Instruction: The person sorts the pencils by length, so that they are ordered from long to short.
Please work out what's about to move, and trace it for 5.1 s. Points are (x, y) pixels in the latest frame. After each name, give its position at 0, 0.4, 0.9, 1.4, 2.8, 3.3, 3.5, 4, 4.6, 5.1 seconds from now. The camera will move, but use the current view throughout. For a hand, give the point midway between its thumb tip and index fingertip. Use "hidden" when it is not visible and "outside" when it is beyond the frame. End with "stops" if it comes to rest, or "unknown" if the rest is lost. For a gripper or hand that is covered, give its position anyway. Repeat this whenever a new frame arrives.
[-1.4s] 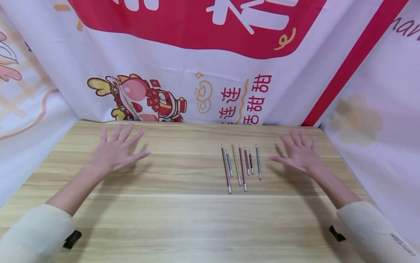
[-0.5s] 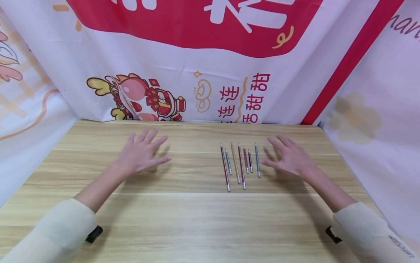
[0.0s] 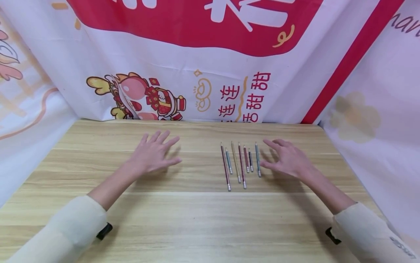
long red striped pencil: (225, 167) (225, 167) (225, 167) (225, 167) (225, 167) (225, 167) (225, 167) (223, 165) (221, 162) (217, 160)
left hand: (176, 148) (186, 152) (198, 158) (204, 162) (224, 170) (225, 170) (226, 170) (222, 171) (217, 175) (213, 168)
right hand: (259, 150) (256, 154) (253, 159) (251, 166) (241, 176) stops

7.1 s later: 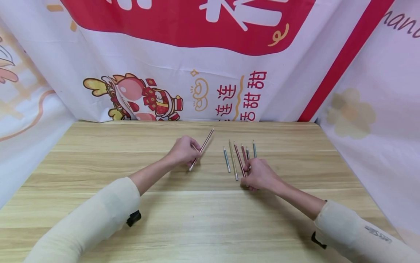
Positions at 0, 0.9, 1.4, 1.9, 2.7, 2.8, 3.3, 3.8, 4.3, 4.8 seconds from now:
long red striped pencil: (201, 149) (198, 149) (197, 149) (193, 150) (177, 151) (175, 151) (168, 151) (162, 150) (156, 151) (150, 153)
long red striped pencil: (240, 163) (243, 161) (242, 155) (239, 155) (228, 156) (226, 156) (223, 153) (219, 147) (219, 148) (213, 152)
left hand: (198, 154) (194, 153) (193, 154) (189, 154) (173, 154) (172, 154) (165, 154) (159, 154) (152, 155) (147, 156)
right hand: (239, 178) (243, 171) (243, 163) (240, 162) (232, 163) (232, 163) (230, 162) (226, 161) (222, 163) (216, 167)

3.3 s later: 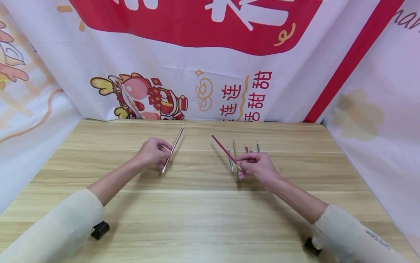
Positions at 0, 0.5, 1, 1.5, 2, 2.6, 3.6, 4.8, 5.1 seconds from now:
long red striped pencil: (173, 150) (166, 149) (160, 150) (155, 152) (152, 154) (149, 153) (142, 156) (137, 159) (137, 162)
long red striped pencil: (227, 153) (223, 147) (223, 148) (217, 152) (215, 151) (213, 151) (201, 151) (187, 155) (187, 155)
left hand: (169, 153) (163, 152) (157, 153) (152, 155) (150, 158) (147, 157) (140, 159) (135, 162) (136, 165)
right hand: (234, 162) (230, 161) (226, 163) (219, 167) (217, 163) (213, 163) (202, 163) (188, 166) (187, 165)

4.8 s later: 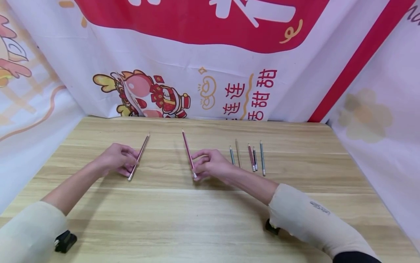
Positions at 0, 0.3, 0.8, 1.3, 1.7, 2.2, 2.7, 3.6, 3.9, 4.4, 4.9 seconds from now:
right hand: (189, 165) (189, 165) (189, 164) (188, 164) (189, 164) (188, 163) (188, 161) (186, 161) (185, 162) stops

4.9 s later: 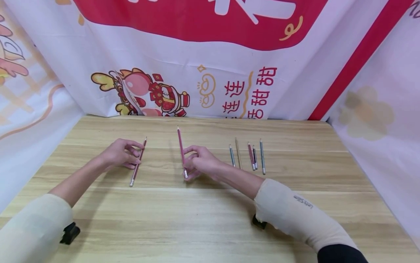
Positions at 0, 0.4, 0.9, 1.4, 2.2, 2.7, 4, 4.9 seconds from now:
long red striped pencil: (182, 152) (180, 153) (176, 154) (175, 154) (171, 154) (168, 153) (154, 158) (153, 158)
right hand: (181, 160) (179, 161) (175, 162) (173, 162) (169, 161) (165, 159) (151, 165) (147, 163)

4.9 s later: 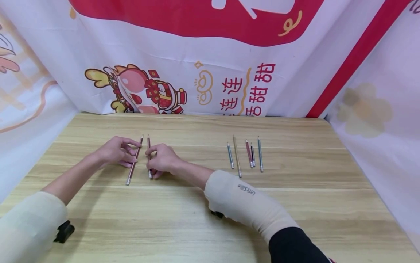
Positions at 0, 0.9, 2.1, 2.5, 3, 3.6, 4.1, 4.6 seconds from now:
left hand: (136, 153) (136, 153) (136, 152) (135, 152) (135, 152) (137, 152) (136, 146) (144, 146)
right hand: (143, 161) (141, 163) (141, 162) (140, 162) (141, 162) (141, 161) (143, 161) (154, 158)

